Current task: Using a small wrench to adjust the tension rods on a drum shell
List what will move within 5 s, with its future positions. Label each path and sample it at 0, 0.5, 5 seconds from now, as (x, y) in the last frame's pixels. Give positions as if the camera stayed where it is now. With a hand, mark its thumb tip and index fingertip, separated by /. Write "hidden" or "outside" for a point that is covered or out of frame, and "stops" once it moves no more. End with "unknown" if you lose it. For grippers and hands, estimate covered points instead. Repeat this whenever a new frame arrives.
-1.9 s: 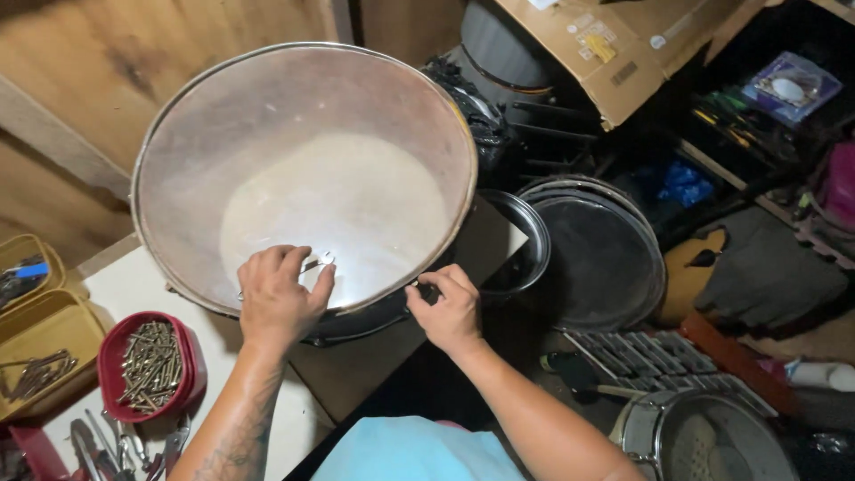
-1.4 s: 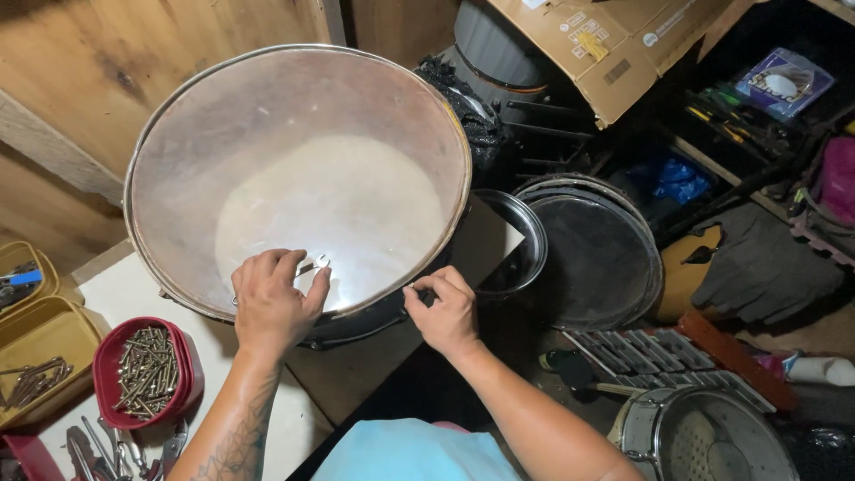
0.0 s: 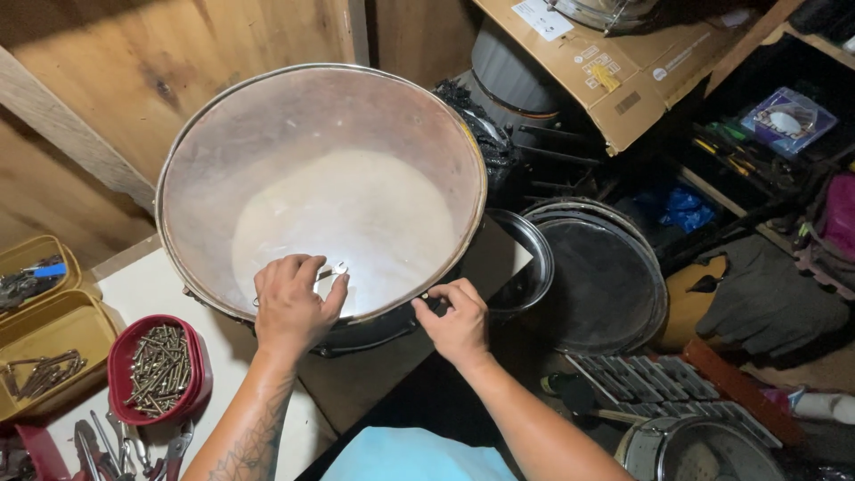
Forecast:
right hand: (418, 302)/(431, 295) (423, 299)/(428, 294) (652, 452)/(631, 436)

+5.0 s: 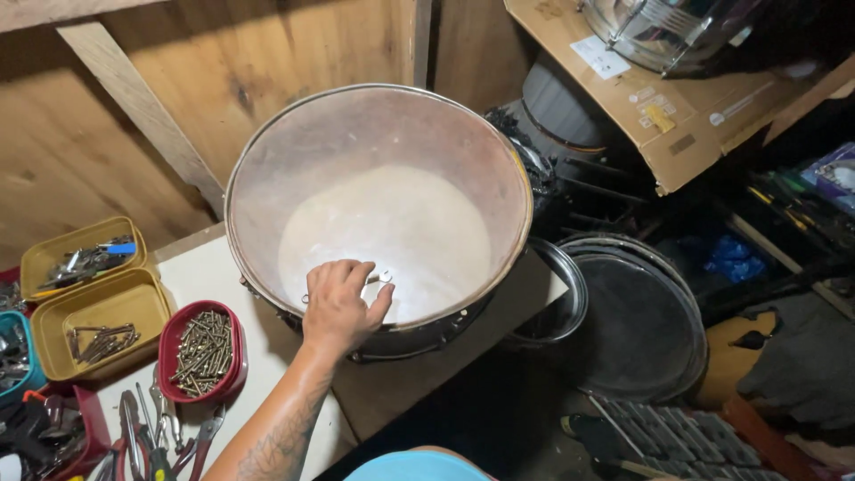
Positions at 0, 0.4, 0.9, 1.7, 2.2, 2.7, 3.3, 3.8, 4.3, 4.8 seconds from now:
small silver wrench: (349, 286) (346, 284) (346, 284) (344, 280) (343, 282) (344, 283) (325, 279) (292, 280) stops
large drum with clear head: (378, 215) (378, 215) (378, 215) (378, 215) (378, 215) (378, 215) (372, 211) (362, 215) (361, 208) (361, 208)
metal tension rod: (462, 315) (462, 315) (462, 315) (461, 309) (465, 314) (464, 313) (442, 315) (403, 325) hidden hidden
left hand: (390, 286)/(372, 267) (389, 286)/(373, 270) (390, 287)/(375, 271) (387, 286)/(370, 268) (388, 286)/(370, 271) (388, 286)/(371, 271) (355, 277)/(346, 263) (313, 285)/(312, 271) (379, 328)/(390, 307) (394, 340)/(409, 325)
right hand: outside/(685, 472) (698, 414)/(654, 394) (539, 419)/(544, 415) (462, 313)/(464, 309) (461, 321)/(465, 321) (458, 320)/(464, 322) (438, 322)/(440, 323) (395, 332)/(412, 347) (401, 329)/(407, 345) (402, 339)/(407, 341)

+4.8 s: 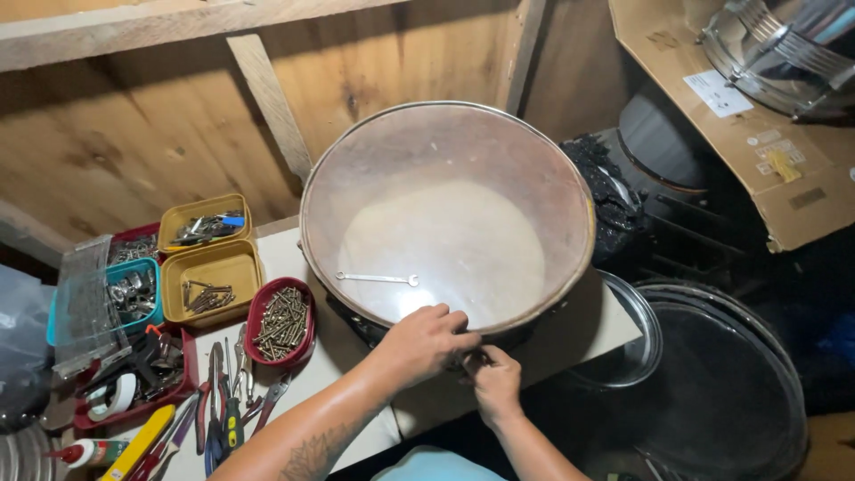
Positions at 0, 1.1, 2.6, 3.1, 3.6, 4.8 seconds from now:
small silver wrench: (378, 278) (378, 278) (372, 266) stops
metal tension rod: hidden (489, 322) (467, 321) stops
left hand: (456, 351)/(473, 340) (459, 331)/(476, 323) (395, 252)/(388, 242) stops
right hand: (461, 352)/(465, 355) (490, 322)/(494, 327) (461, 320)/(472, 321) stops

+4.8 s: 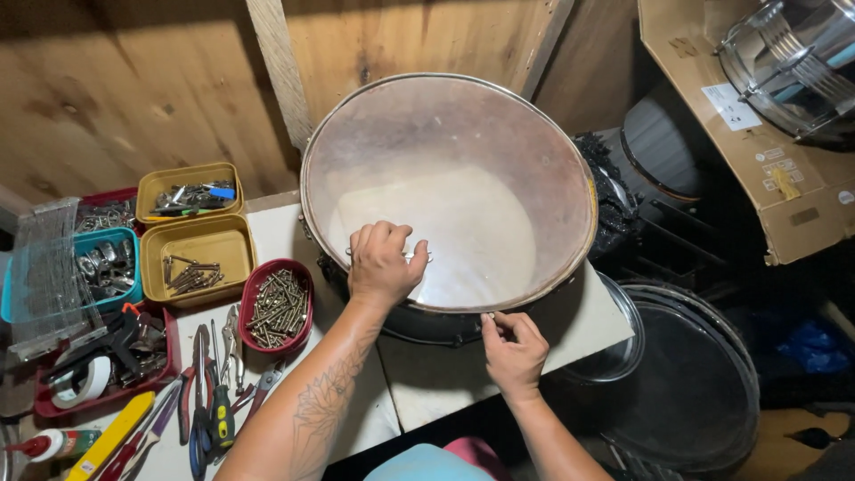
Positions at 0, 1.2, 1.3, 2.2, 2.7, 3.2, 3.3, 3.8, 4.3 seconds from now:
small silver wrench: (389, 254) (389, 255) (390, 253) (388, 279) (391, 264) (409, 275) (407, 278) (422, 268) (464, 248)
left hand: (422, 245)/(409, 234) (407, 258)/(407, 249) (410, 262)/(409, 252) (408, 276)/(409, 276) (405, 267)/(405, 264) (431, 286)/(434, 279) (430, 285)/(432, 281) (457, 252)/(455, 251) (476, 261)/(475, 237)
right hand: (487, 316)/(492, 318) (490, 315)/(493, 318) (490, 317)/(493, 318) (494, 335)/(503, 327) (486, 341)/(492, 319) (522, 328)/(523, 321) (544, 307)/(545, 301) (520, 311)/(522, 303) (508, 364)/(495, 319)

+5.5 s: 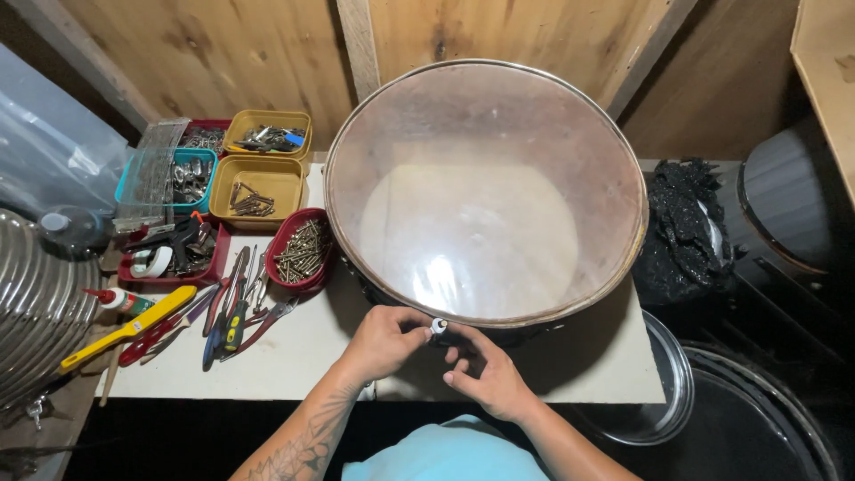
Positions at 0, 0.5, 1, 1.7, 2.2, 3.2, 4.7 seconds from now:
small silver wrench: (412, 345) (437, 373) (476, 350) (513, 279) (515, 278) (511, 278) (498, 312)
left hand: (427, 331)/(435, 328) (443, 338)/(440, 336) (471, 339)/(456, 341) (441, 327)/(436, 323) (442, 327)/(435, 331) (444, 326)/(433, 330) (449, 342)/(443, 338)
right hand: (447, 375)/(446, 330) (456, 368)/(454, 334) (484, 364)/(482, 347) (516, 288)/(517, 278) (519, 284)/(521, 275) (516, 286)/(517, 277) (503, 327)/(504, 315)

